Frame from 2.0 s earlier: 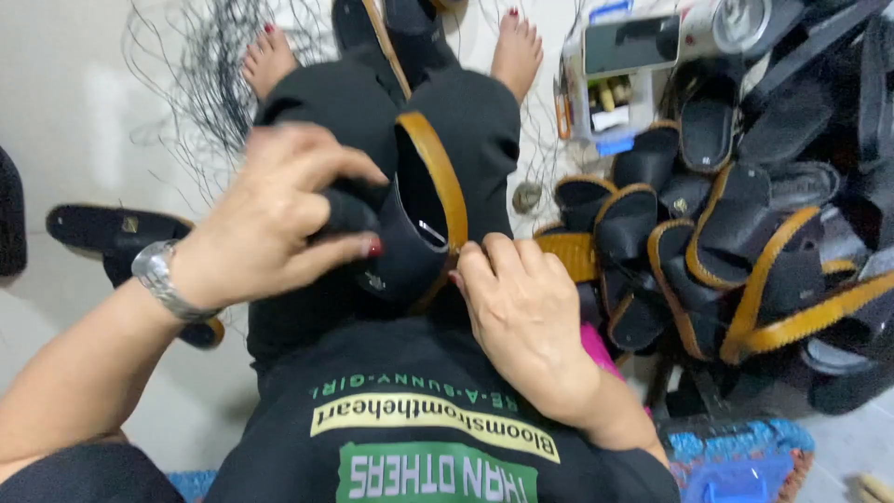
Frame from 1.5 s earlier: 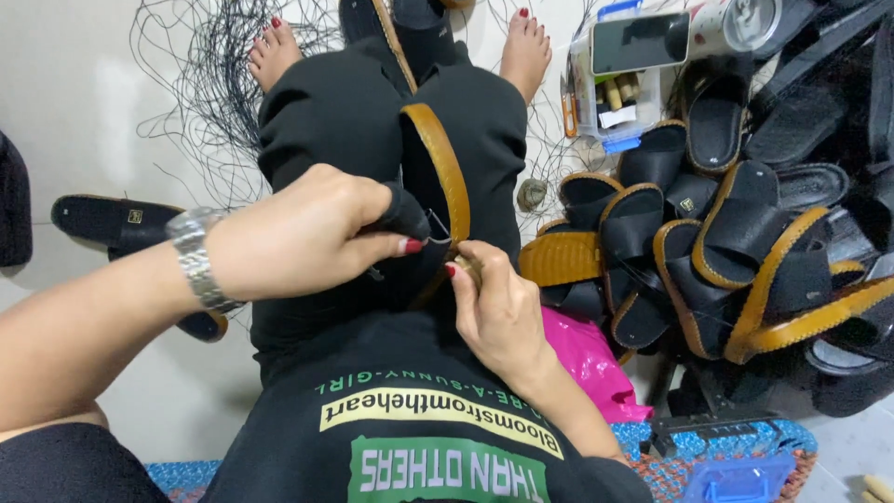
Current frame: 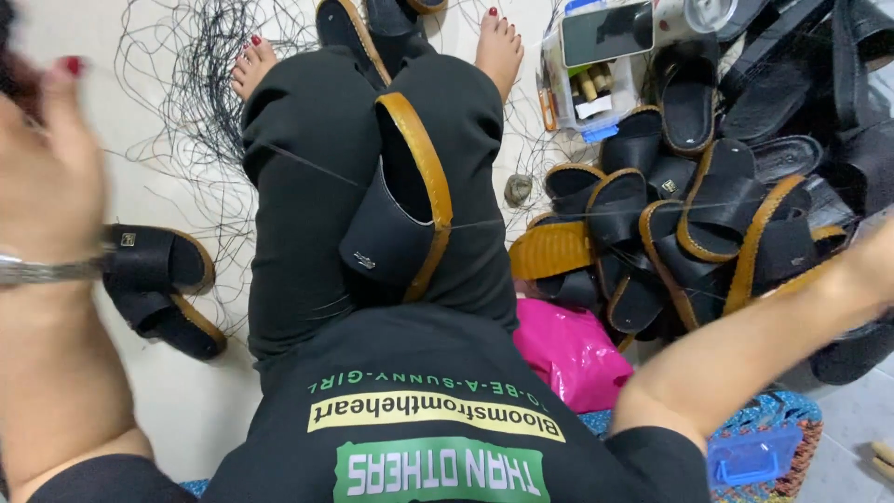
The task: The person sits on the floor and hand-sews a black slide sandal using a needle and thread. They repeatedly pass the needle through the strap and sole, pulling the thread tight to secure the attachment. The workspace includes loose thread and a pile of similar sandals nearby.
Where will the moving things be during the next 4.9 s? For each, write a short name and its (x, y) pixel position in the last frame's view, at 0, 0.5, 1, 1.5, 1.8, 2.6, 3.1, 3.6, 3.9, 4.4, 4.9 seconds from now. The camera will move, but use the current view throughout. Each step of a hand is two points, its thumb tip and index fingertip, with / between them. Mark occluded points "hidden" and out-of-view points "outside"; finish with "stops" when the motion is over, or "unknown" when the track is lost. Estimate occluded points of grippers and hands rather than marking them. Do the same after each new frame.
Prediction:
black slide sandal with tan sole: (401, 203) (401, 203) (401, 203) (378, 99) (397, 140) (398, 172) (398, 166) (404, 173) (411, 163) (434, 180) (433, 163)
wooden-handled sewing awl: hidden (503, 214) (492, 179) (428, 128) (448, 145) (475, 242) (468, 268) (483, 251) (485, 248) (493, 240) (466, 241)
black sewing thread: hidden (451, 207) (435, 172) hidden hidden hidden (407, 213) (404, 222) (413, 212) (421, 203) (428, 194)

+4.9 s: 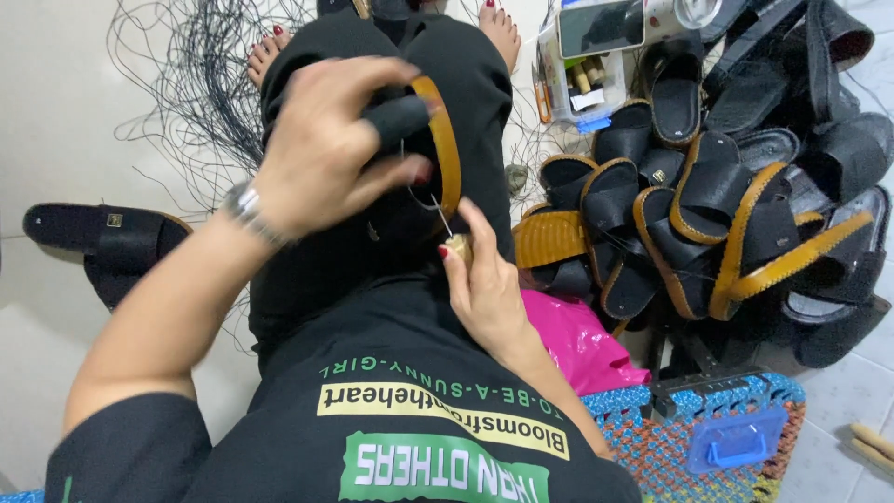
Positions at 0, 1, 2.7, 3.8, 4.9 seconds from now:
black slide sandal with tan sole: (425, 168) (410, 182) (396, 191) (396, 191) (408, 199)
wooden-handled sewing awl: (455, 245) (433, 256) (851, 284) (478, 245) (445, 237)
black sewing thread: (419, 198) (409, 223) (394, 219) (368, 216) hidden
left hand: (430, 193)/(405, 124) (386, 232)/(378, 228) (140, 143)/(122, 113) (348, 144)/(266, 111) (441, 200)/(413, 140)
right hand: (451, 253)/(461, 211) (423, 262)/(435, 237) (827, 260)/(852, 265) (477, 248)/(436, 225) (450, 253)/(437, 233)

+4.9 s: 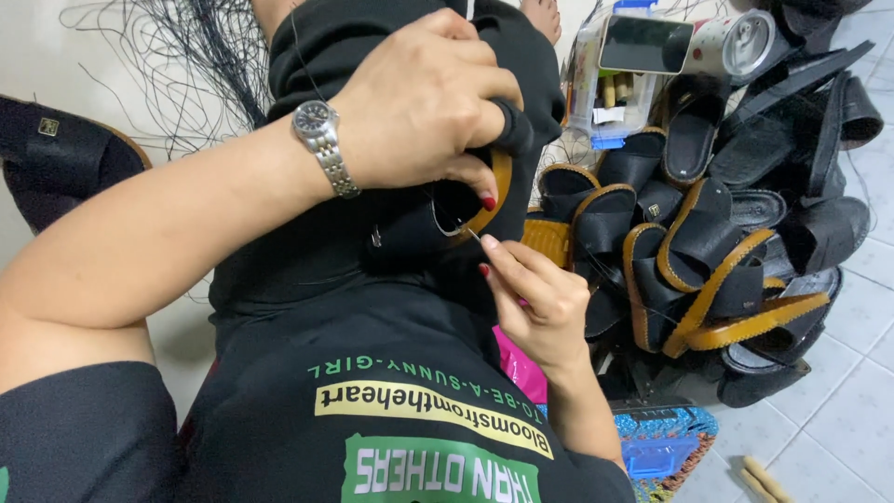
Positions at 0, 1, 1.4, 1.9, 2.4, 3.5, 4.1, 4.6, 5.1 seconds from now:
black slide sandal with tan sole: (454, 196) (448, 188) (461, 186) (461, 179) (456, 176) (447, 181) stops
wooden-handled sewing awl: (489, 249) (471, 255) (476, 270) (481, 267) (554, 325) hidden (523, 252) (525, 345) (523, 245)
black sewing thread: hidden (427, 246) (452, 240) (457, 235) (485, 268) (411, 201) (461, 232) (338, 270) (402, 194)
left hand: (492, 207)/(480, 135) (402, 263)/(358, 242) (441, 232)/(414, 222) (441, 215)/(422, 217) (440, 205)/(462, 186) (318, 131)/(313, 94) (455, 139)/(479, 163) (161, 183)/(159, 191) (381, 117)/(277, 78)
right hand: (488, 265)/(484, 245) (477, 272)/(483, 256) (465, 277)/(483, 250) (467, 271)/(474, 241) (513, 336)/(532, 263) (827, 286)/(828, 250) (474, 230)/(477, 239) (537, 351)/(497, 323) (525, 259)/(485, 216)

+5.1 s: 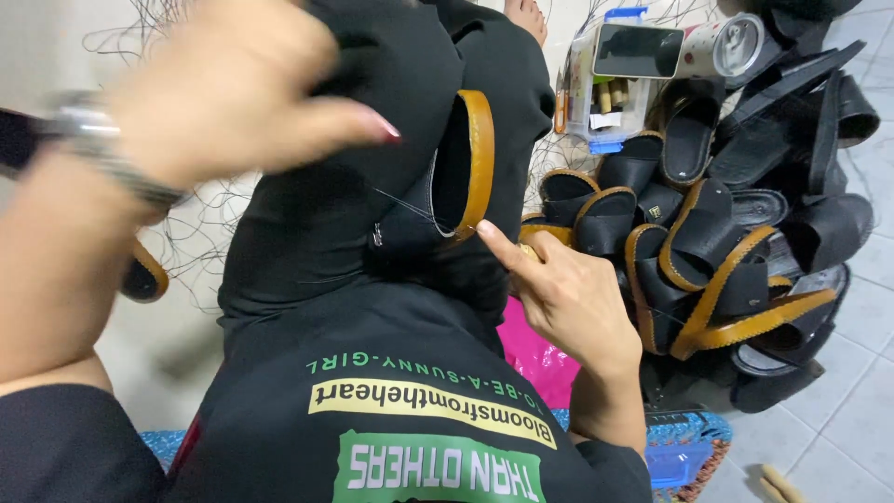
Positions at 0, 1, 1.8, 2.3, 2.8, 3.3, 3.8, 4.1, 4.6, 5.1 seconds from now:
black slide sandal with tan sole: (444, 182) (460, 195) (457, 189) (457, 189) (457, 189) (462, 196) (469, 163) (448, 167) (453, 160) (426, 159)
wooden-handled sewing awl: (525, 251) (494, 240) (488, 246) (492, 248) (493, 249) (478, 263) (547, 260) (518, 254) (567, 237) (530, 188)
black sewing thread: (405, 204) (418, 206) (428, 224) (428, 220) (446, 254) (473, 259) (506, 235) (482, 239) (527, 230) (380, 135)
left hand: (383, 129)/(283, 95) (494, 208)/(477, 132) (407, 228)/(360, 218) (394, 219)/(342, 222) (407, 254)/(396, 216) (443, 267)/(417, 259) (461, 242)/(473, 161) (448, 228)/(448, 161) (431, 208)/(437, 139) (226, 66)/(193, 78)
right hand: (528, 266)/(487, 224) (504, 266)/(492, 230) (498, 265)/(501, 247) (501, 261)/(504, 245) (503, 262)/(509, 248) (491, 283)/(487, 255) (499, 248)/(503, 244) (471, 247)/(476, 244) (526, 238)/(529, 248) (595, 219)/(611, 226)

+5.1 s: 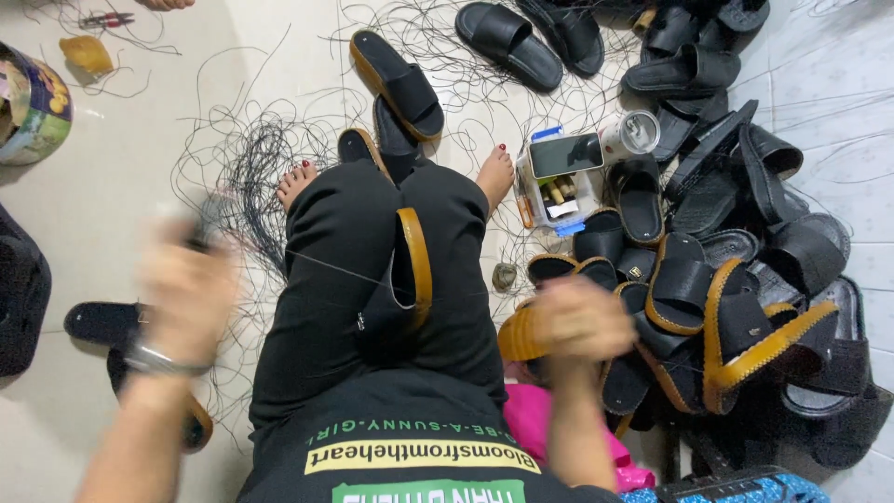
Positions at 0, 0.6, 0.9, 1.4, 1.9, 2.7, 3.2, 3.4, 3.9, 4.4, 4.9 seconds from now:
black slide sandal with tan sole: (398, 282) (392, 278) (367, 231) (393, 269) (401, 292) (401, 292) (401, 292) (401, 292) (414, 296) (420, 303) (413, 293)
wooden-handled sewing awl: (474, 285) (423, 247) (412, 243) (439, 269) (582, 315) (487, 372) (481, 336) (480, 335) (468, 324) (446, 326) (437, 328)
black sewing thread: (349, 272) (335, 265) (335, 265) (387, 291) (376, 310) (429, 347) (384, 319) (385, 323) (400, 316) (392, 324) (392, 335)
left hand: (246, 252)/(226, 264) (397, 366)/(404, 329) (405, 335)/(404, 309) (379, 296)/(365, 300) (270, 281)/(253, 273) (407, 301)/(408, 327) (266, 272)/(267, 257) (338, 274)/(310, 238) (448, 294)/(428, 252) (445, 299)/(429, 257) (388, 332)/(371, 336)
right hand: (556, 300)/(567, 303) (406, 243)/(401, 194) (410, 241)/(408, 195) (405, 280)/(410, 222) (581, 310)/(561, 257) (440, 366)/(438, 368) (482, 343)/(448, 320) (480, 348)/(445, 319) (477, 351)/(448, 311) (459, 350)/(445, 324) (458, 351)/(441, 329)

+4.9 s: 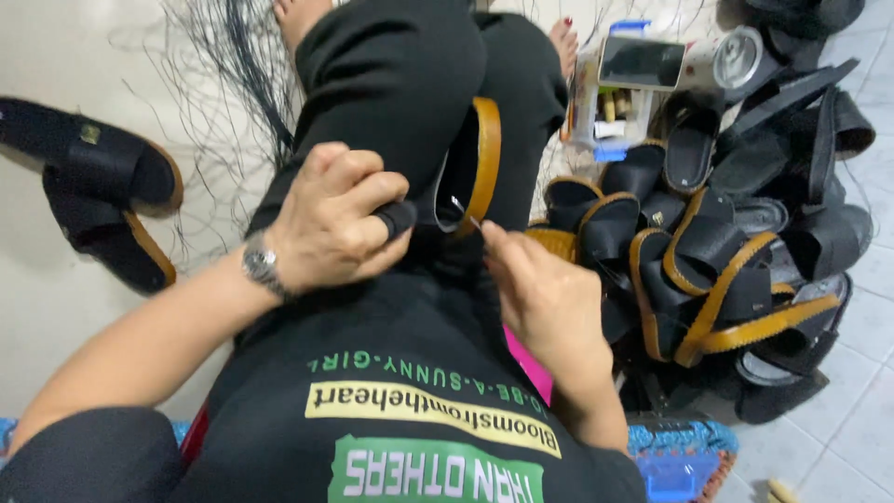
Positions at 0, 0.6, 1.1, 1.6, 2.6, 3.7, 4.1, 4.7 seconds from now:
black slide sandal with tan sole: (461, 175) (460, 203) (467, 180) (456, 184) (451, 177) (451, 177) (451, 177) (459, 192)
wooden-handled sewing awl: (478, 225) (470, 256) (537, 278) (525, 274) (824, 346) (504, 322) (522, 246) (518, 248)
black sewing thread: (430, 224) (449, 246) (478, 247) (473, 246) (421, 192) (350, 217) (402, 208) (418, 207)
left hand: (420, 217)/(395, 216) (433, 242)/(441, 230) (452, 237)/(458, 183) (457, 234)/(453, 164) (104, 20)/(53, 15) (262, 183)/(305, 186) (302, 93)/(235, 67) (483, 178)/(470, 127)
right hand: (495, 257)/(483, 228) (497, 286)/(476, 257) (488, 269)/(493, 262) (479, 278)/(491, 283) (866, 331)/(893, 345) (519, 327)/(481, 303) (516, 254)/(487, 215) (516, 264)/(486, 210)

